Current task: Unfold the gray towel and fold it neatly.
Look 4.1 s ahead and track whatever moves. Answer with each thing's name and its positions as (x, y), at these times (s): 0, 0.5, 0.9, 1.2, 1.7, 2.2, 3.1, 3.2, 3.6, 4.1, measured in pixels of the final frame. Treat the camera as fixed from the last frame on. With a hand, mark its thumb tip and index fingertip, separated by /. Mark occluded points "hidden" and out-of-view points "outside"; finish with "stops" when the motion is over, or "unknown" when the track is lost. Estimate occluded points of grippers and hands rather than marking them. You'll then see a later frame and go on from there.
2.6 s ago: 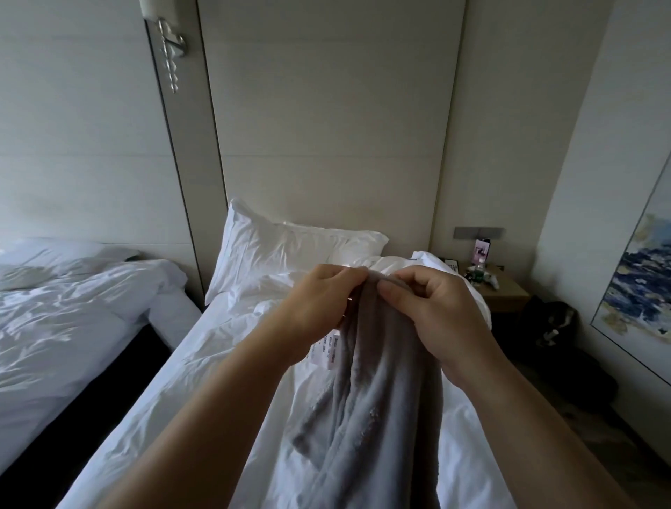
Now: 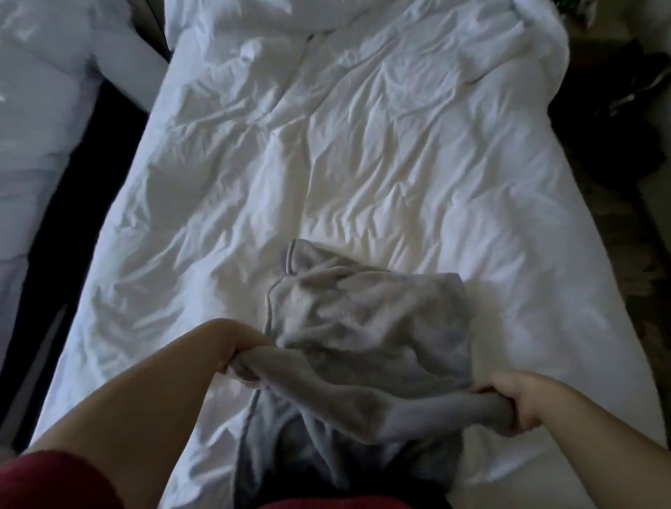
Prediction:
gray towel: (362, 378) (390, 158) (376, 228) (374, 234) (368, 284) (366, 306) (372, 304) (370, 305) (370, 339) (347, 496)
left hand: (275, 360)/(271, 371) (285, 89)/(291, 111) (319, 213)/(311, 224) (302, 211)/(297, 219) (296, 310)/(291, 319) (289, 333)/(285, 325) (271, 431)/(265, 440) (259, 449)/(256, 457) (207, 506)/outside outside
right hand: (468, 406)/(474, 416) (486, 95)/(471, 108) (442, 242)/(440, 249) (461, 244)/(456, 248) (432, 326)/(422, 335) (458, 354)/(454, 356) (442, 454)/(433, 459) (447, 474)/(439, 472) outside outside

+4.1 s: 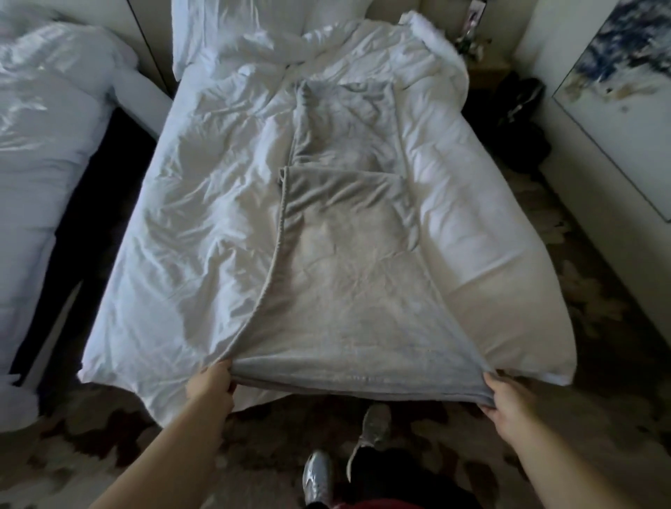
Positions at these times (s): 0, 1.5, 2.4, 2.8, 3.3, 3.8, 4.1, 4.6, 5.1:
gray towel: (348, 257) (424, 431) (374, 248) (363, 218) (357, 226) (357, 228) (361, 248) (364, 233) (377, 235)
left hand: (231, 358)/(227, 360) outside (253, 314)/(260, 307) (261, 250)/(262, 260) (280, 242)/(279, 252) (294, 270)/(286, 283) (304, 331)/(294, 336) (267, 315)/(268, 318) (236, 298)/(250, 299)
right hand: (481, 372)/(479, 369) outside (522, 343)/(522, 326) (484, 252)/(478, 254) (433, 239)/(432, 239) (430, 270)/(428, 275) (429, 331)/(429, 339) (468, 326)/(466, 320) (519, 306)/(517, 300)

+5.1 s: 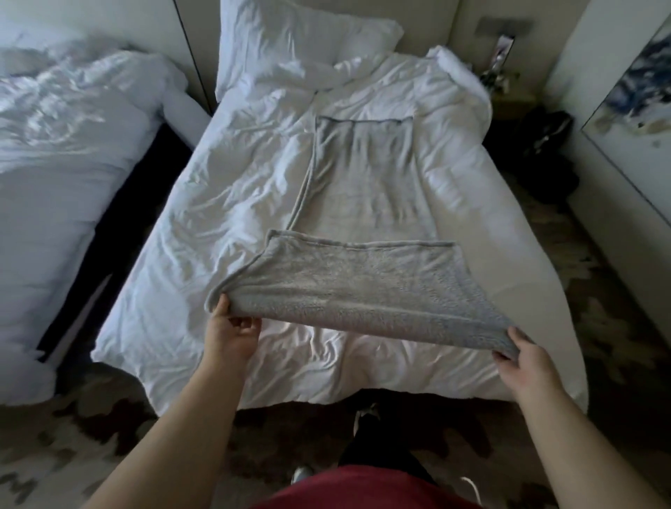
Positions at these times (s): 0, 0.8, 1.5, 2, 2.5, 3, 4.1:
gray towel: (365, 241) (351, 253) (356, 200) (365, 216) (362, 219) (362, 219) (360, 210)
left hand: (228, 289)/(241, 291) (211, 287)/(221, 269) (264, 198)/(266, 204) (301, 235)/(302, 234) (290, 271)/(279, 283) (285, 268)/(279, 278) (283, 248)/(284, 258)
right hand: (506, 325)/(504, 318) (515, 332)/(508, 323) (472, 222)/(471, 220) (432, 235)/(429, 243) (422, 294)/(426, 312) (434, 294)/(434, 302) (446, 266)/(443, 263)

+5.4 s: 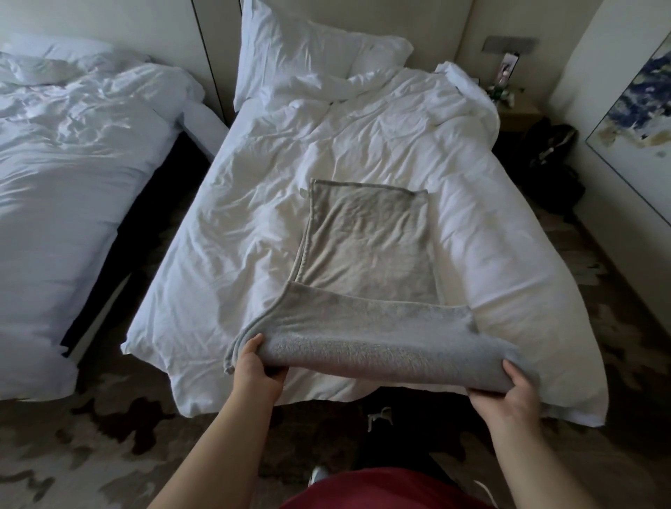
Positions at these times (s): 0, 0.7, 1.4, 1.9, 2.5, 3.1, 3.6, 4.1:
gray towel: (372, 294) (381, 238) (375, 250) (374, 251) (379, 225) (366, 304) (366, 301) (381, 244)
left hand: (271, 329)/(267, 341) (293, 231)/(292, 241) (311, 274)/(291, 281) (301, 280)/(291, 302) (311, 239)/(311, 253) (286, 323)/(280, 336) (285, 305)/(286, 318) (291, 215)/(296, 222)
right hand: (497, 357)/(495, 352) (476, 249)/(473, 255) (429, 272)/(450, 283) (450, 279)/(453, 303) (468, 241)/(468, 227) (473, 347)/(466, 341) (479, 331)/(475, 329) (472, 225)/(467, 223)

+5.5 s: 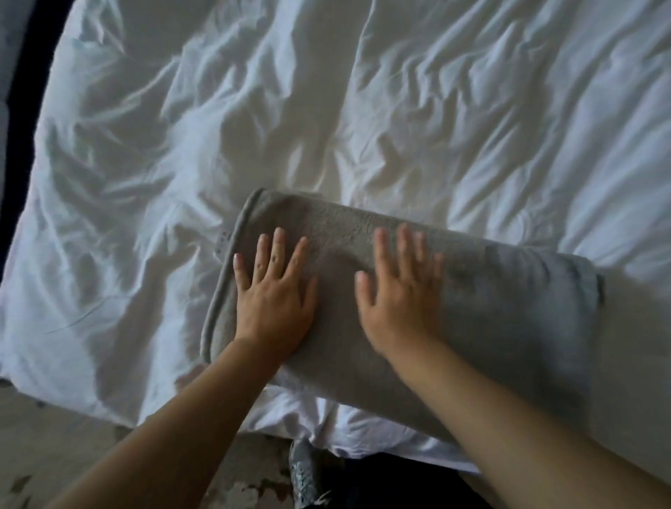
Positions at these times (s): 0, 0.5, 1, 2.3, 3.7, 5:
gray towel: (409, 315) (397, 321) (416, 305) (386, 311) (409, 326) (604, 493)
left hand: (313, 275)/(300, 234) (290, 290)/(285, 257) (328, 246)/(321, 216) (406, 277)/(409, 242) (381, 401)/(347, 386) outside
right hand: (362, 273)/(382, 232) (412, 336)/(434, 305) (345, 258)/(355, 225) (544, 297)/(567, 273) (569, 317)/(604, 311) outside

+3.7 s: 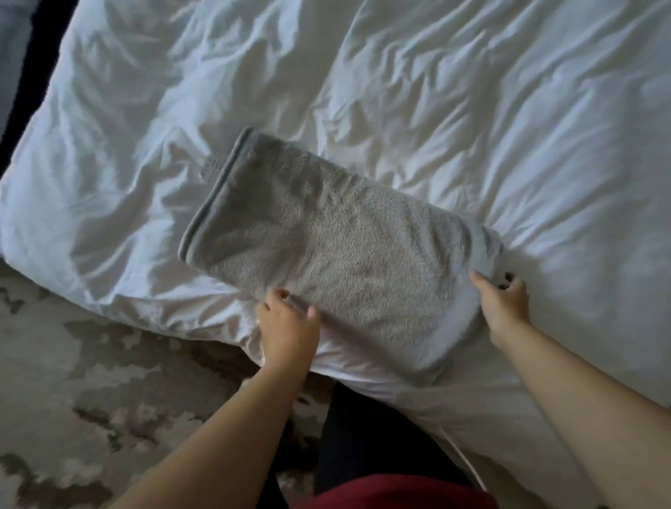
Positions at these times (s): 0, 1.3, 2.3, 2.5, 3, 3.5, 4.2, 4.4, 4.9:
gray towel: (344, 255) (448, 374) (348, 272) (347, 266) (338, 258) (333, 261) (329, 256) stops
left hand: (307, 302)/(283, 290) (462, 480)/(396, 470) (299, 278)/(263, 258) (275, 271)/(260, 264) (272, 235)/(262, 217) (300, 251)/(275, 231) (286, 254)/(262, 242) stops
right hand: (470, 269)/(502, 274) (551, 383)/(542, 377) (357, 198)/(364, 203) (358, 207)/(364, 197) (340, 170)/(358, 185) (315, 236)/(297, 210) (322, 211)/(310, 184) stops

